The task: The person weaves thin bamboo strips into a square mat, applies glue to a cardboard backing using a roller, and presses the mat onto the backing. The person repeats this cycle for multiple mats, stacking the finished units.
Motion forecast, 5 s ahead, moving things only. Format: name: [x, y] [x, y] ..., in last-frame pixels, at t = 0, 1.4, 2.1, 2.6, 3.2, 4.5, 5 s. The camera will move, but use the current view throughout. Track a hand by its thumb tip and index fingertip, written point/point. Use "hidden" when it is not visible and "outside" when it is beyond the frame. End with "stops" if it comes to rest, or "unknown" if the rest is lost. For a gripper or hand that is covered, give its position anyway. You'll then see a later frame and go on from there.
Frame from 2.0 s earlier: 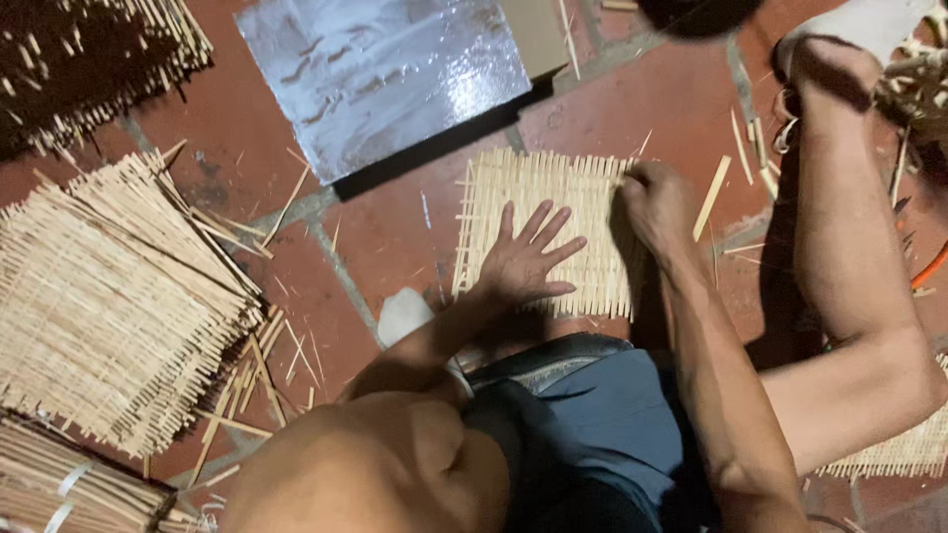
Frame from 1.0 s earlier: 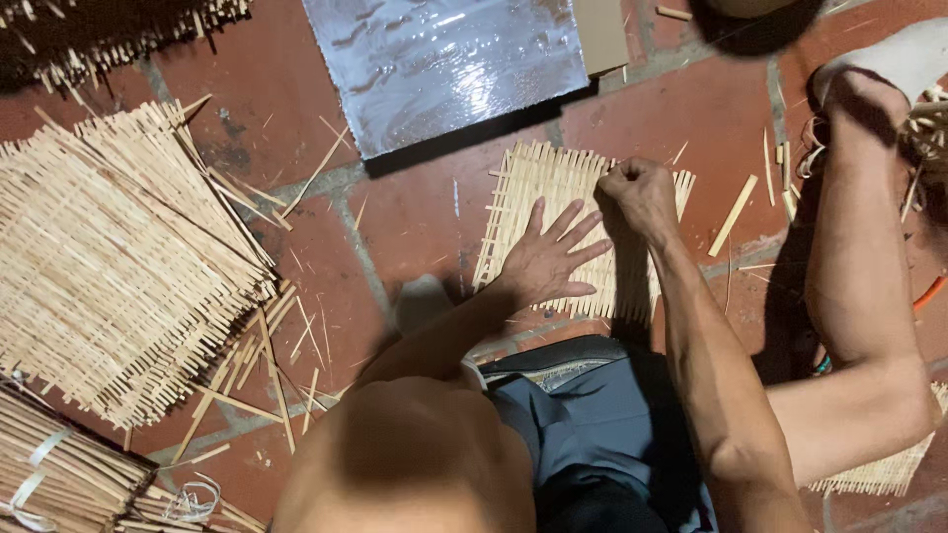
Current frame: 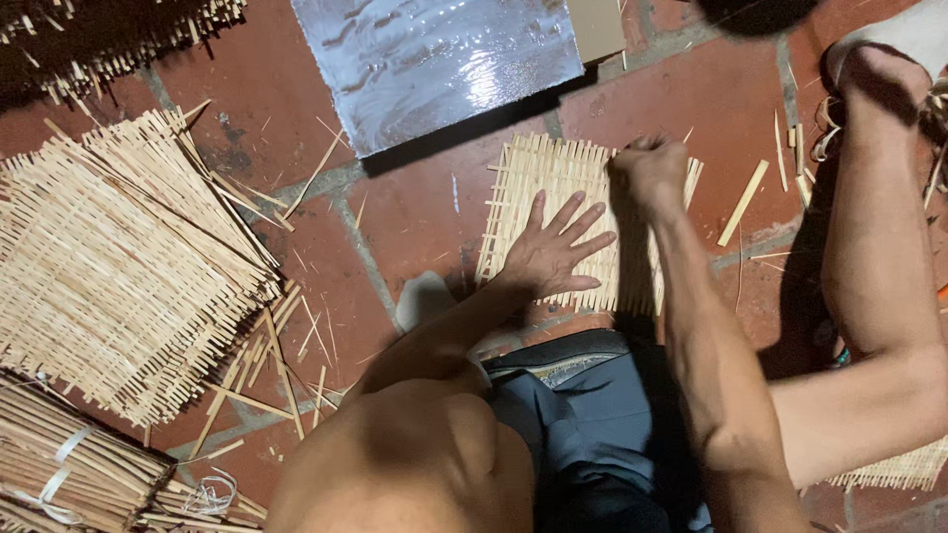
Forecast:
woven bamboo mat: [585, 225] [583, 233] [568, 217] [575, 218] [579, 220] [578, 225] [437, 92]
left hand: [598, 288]/[611, 232] [555, 246]/[588, 240] [570, 274]/[577, 228] [579, 275]/[587, 228] [571, 312]/[594, 233] [485, 226]/[488, 217] [308, 155]/[302, 135]
right hand: [621, 156]/[626, 154] [658, 273]/[642, 272] [558, 290]/[566, 293] [566, 299]/[578, 296] [664, 256]/[665, 245] [663, 247]/[668, 235] [575, 75]/[579, 50]

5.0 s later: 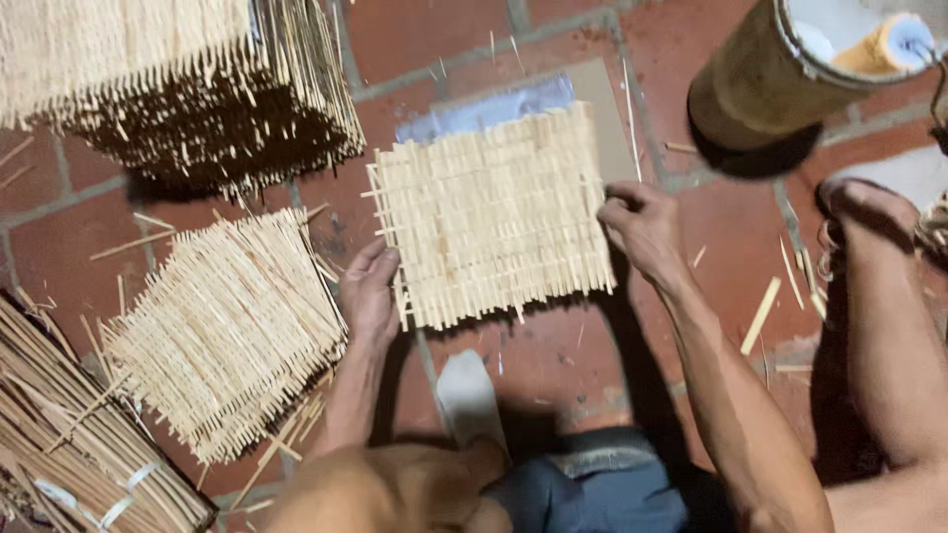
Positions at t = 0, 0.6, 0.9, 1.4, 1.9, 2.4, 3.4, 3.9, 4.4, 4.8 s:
woven bamboo mat: [495, 216] [490, 162] [491, 161] [498, 181] [523, 236] [542, 276] [515, 247] [555, 246] [623, 269] [602, 246]
glue-coated cardboard sheet: [486, 113] hidden hidden hidden hidden hidden [591, 145] hidden hidden hidden
left hand: [392, 254]/[390, 240] [402, 190]/[395, 181] [409, 197]/[405, 188] [415, 209]/[419, 201] [411, 266]/[409, 253] [430, 282]/[431, 267] [419, 280]/[422, 270] [431, 275]/[433, 261] [488, 300]/[486, 274] [493, 243]/[491, 243]
right hand: [604, 210]/[608, 192] [591, 143]/[593, 133] [593, 144]/[596, 133] [593, 168]/[593, 164] [647, 245]/[650, 230] [675, 316]/[679, 293] [621, 229]/[613, 209] [676, 258]/[674, 245] [712, 300]/[707, 274] [708, 286]/[694, 275]

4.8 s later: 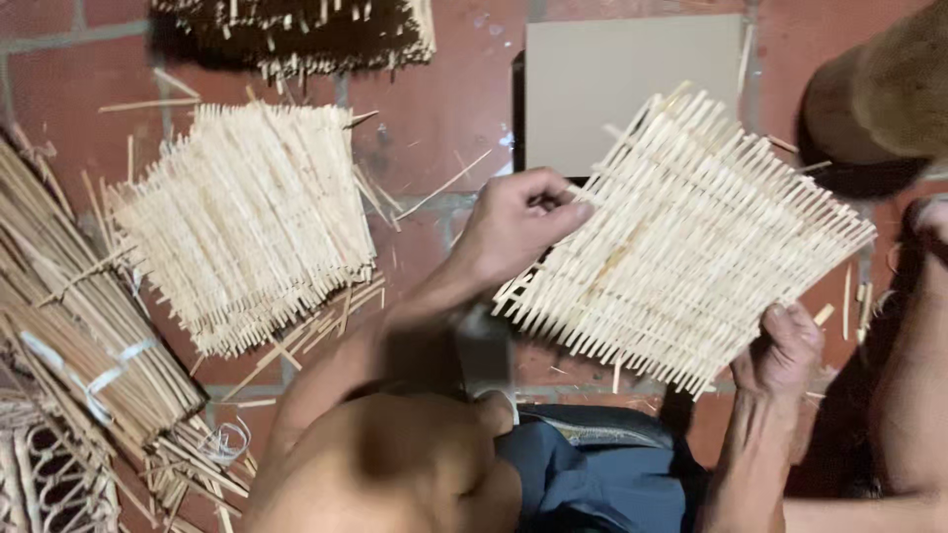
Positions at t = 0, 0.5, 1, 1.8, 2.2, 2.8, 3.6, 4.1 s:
woven bamboo mat: [684, 244] [697, 248] [709, 237] [687, 212] [520, 158] outside outside outside
left hand: [579, 215]/[572, 214] [659, 201]/[633, 207] [671, 186]/[653, 193] [569, 187]/[577, 148] [356, 178]/[354, 151] outside outside outside
right hand: [774, 310]/[759, 294] [749, 298]/[738, 282] [763, 299]/[753, 275] [778, 281]/[777, 292] [638, 149]/[644, 134] outside outside outside

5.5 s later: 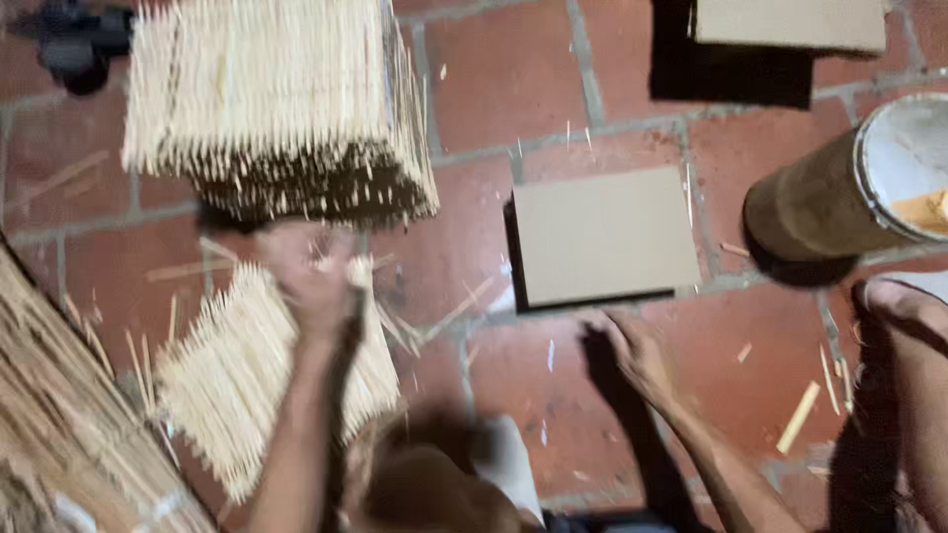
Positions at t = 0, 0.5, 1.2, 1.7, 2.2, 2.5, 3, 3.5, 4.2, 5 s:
woven bamboo mat: [267, 370] [267, 370] [282, 355] [283, 347] [253, 361] [651, 408] [659, 412] [659, 404] [656, 411] [654, 415]
short flat bamboo stick: [798, 416] [798, 416] [798, 416] [798, 416] [798, 416] [798, 416] [798, 416] [787, 421] [746, 347] [716, 322]
left hand: [345, 246]/[329, 248] [297, 419]/[291, 422] [220, 435]/[197, 419] [201, 414]/[192, 414] [190, 394]/[190, 370] [477, 448]/[518, 432] [553, 420]/[571, 405] [662, 468]/[677, 419] [682, 486]/[700, 435] [684, 487]/[704, 439]
right hand: [609, 322]/[605, 306] [656, 409]/[660, 370] [652, 403]/[648, 359] [646, 408]/[659, 360] [651, 418]/[654, 395] [728, 390]/[676, 382] [776, 443]/[776, 435] [784, 447]/[800, 448] [747, 344]/[738, 345] [719, 315]/[710, 316]

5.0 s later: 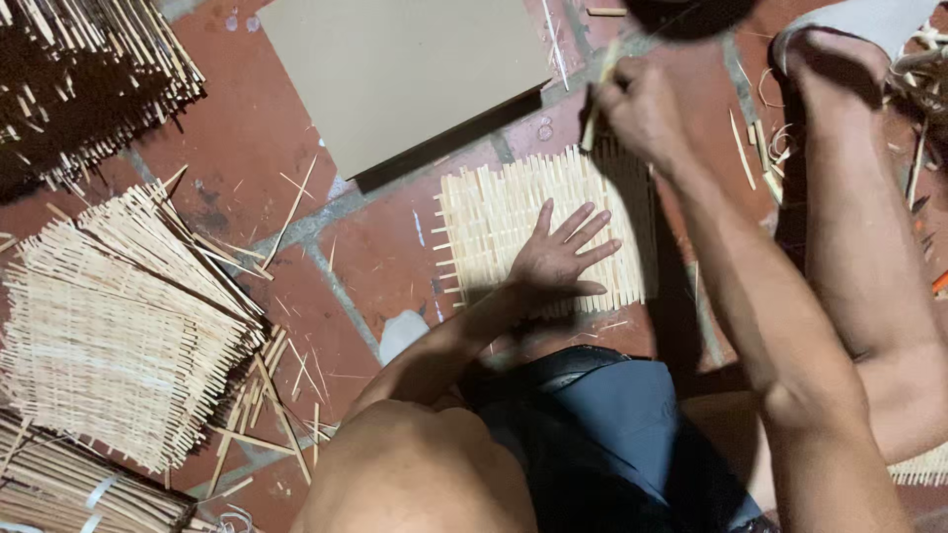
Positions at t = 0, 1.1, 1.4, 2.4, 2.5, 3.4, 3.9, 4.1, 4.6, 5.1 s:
short flat bamboo stick: [600, 96] [557, 113] [556, 116] [537, 168] [536, 173] [518, 174] [591, 173] [595, 178] [571, 185] [655, 174]
left hand: [602, 299]/[617, 242] [582, 299]/[591, 237] [581, 296]/[590, 233] [575, 301]/[558, 258] [576, 297]/[558, 259] [562, 294]/[546, 263] [578, 292]/[585, 237] [576, 293]/[586, 235] [576, 289]/[576, 240] [608, 298]/[625, 243]
right hand: [604, 86]/[597, 92] [554, 106]/[552, 104] [556, 114]/[555, 112] [532, 169]/[525, 158] [531, 174]/[526, 165] [522, 169]/[516, 161] [585, 175]/[582, 166] [590, 172]/[584, 170] [564, 182]/[560, 176] [650, 174]/[649, 163]

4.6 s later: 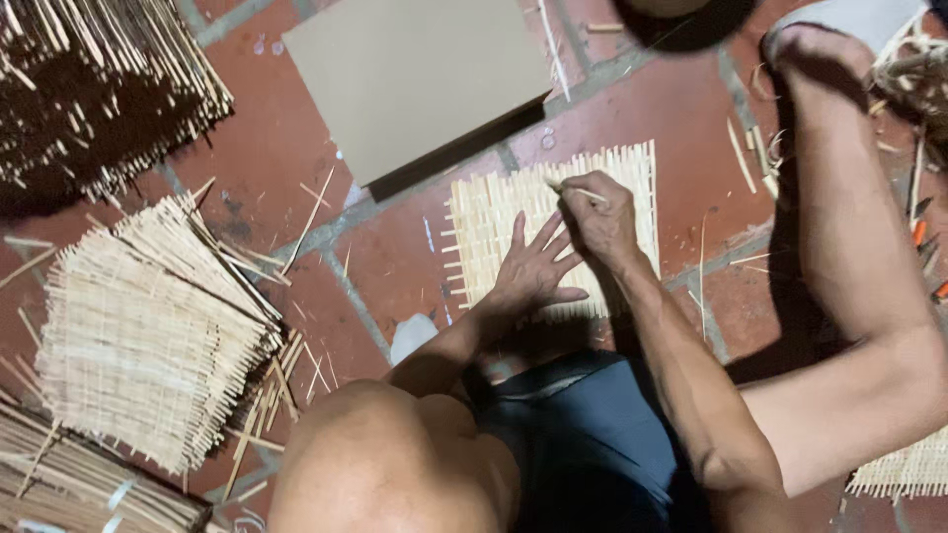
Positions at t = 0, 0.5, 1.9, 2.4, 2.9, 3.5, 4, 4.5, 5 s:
woven bamboo mat: [552, 234] [550, 232] [547, 234] [578, 236] [574, 222] [581, 219] [596, 200] [600, 205] [603, 211]
short flat bamboo stick: [578, 192] [661, 181] [665, 193] [673, 295] [672, 293] [678, 278] [679, 284] [646, 282] [612, 307]
left hand: [584, 295]/[584, 247] [617, 304]/[632, 249] [611, 297]/[625, 246] [550, 198]/[595, 147] [594, 265]/[609, 220] [628, 256]/[646, 222] [653, 230]/[670, 194] [619, 242]/[630, 202] [611, 251]/[622, 202]
right hand: [571, 189]/[567, 185] [655, 181]/[654, 170] [658, 187]/[651, 178] [683, 307]/[689, 294] [678, 303]/[680, 301] [688, 292]/[690, 291] [692, 300]/[693, 297] [654, 296]/[658, 293] [627, 323]/[627, 320]

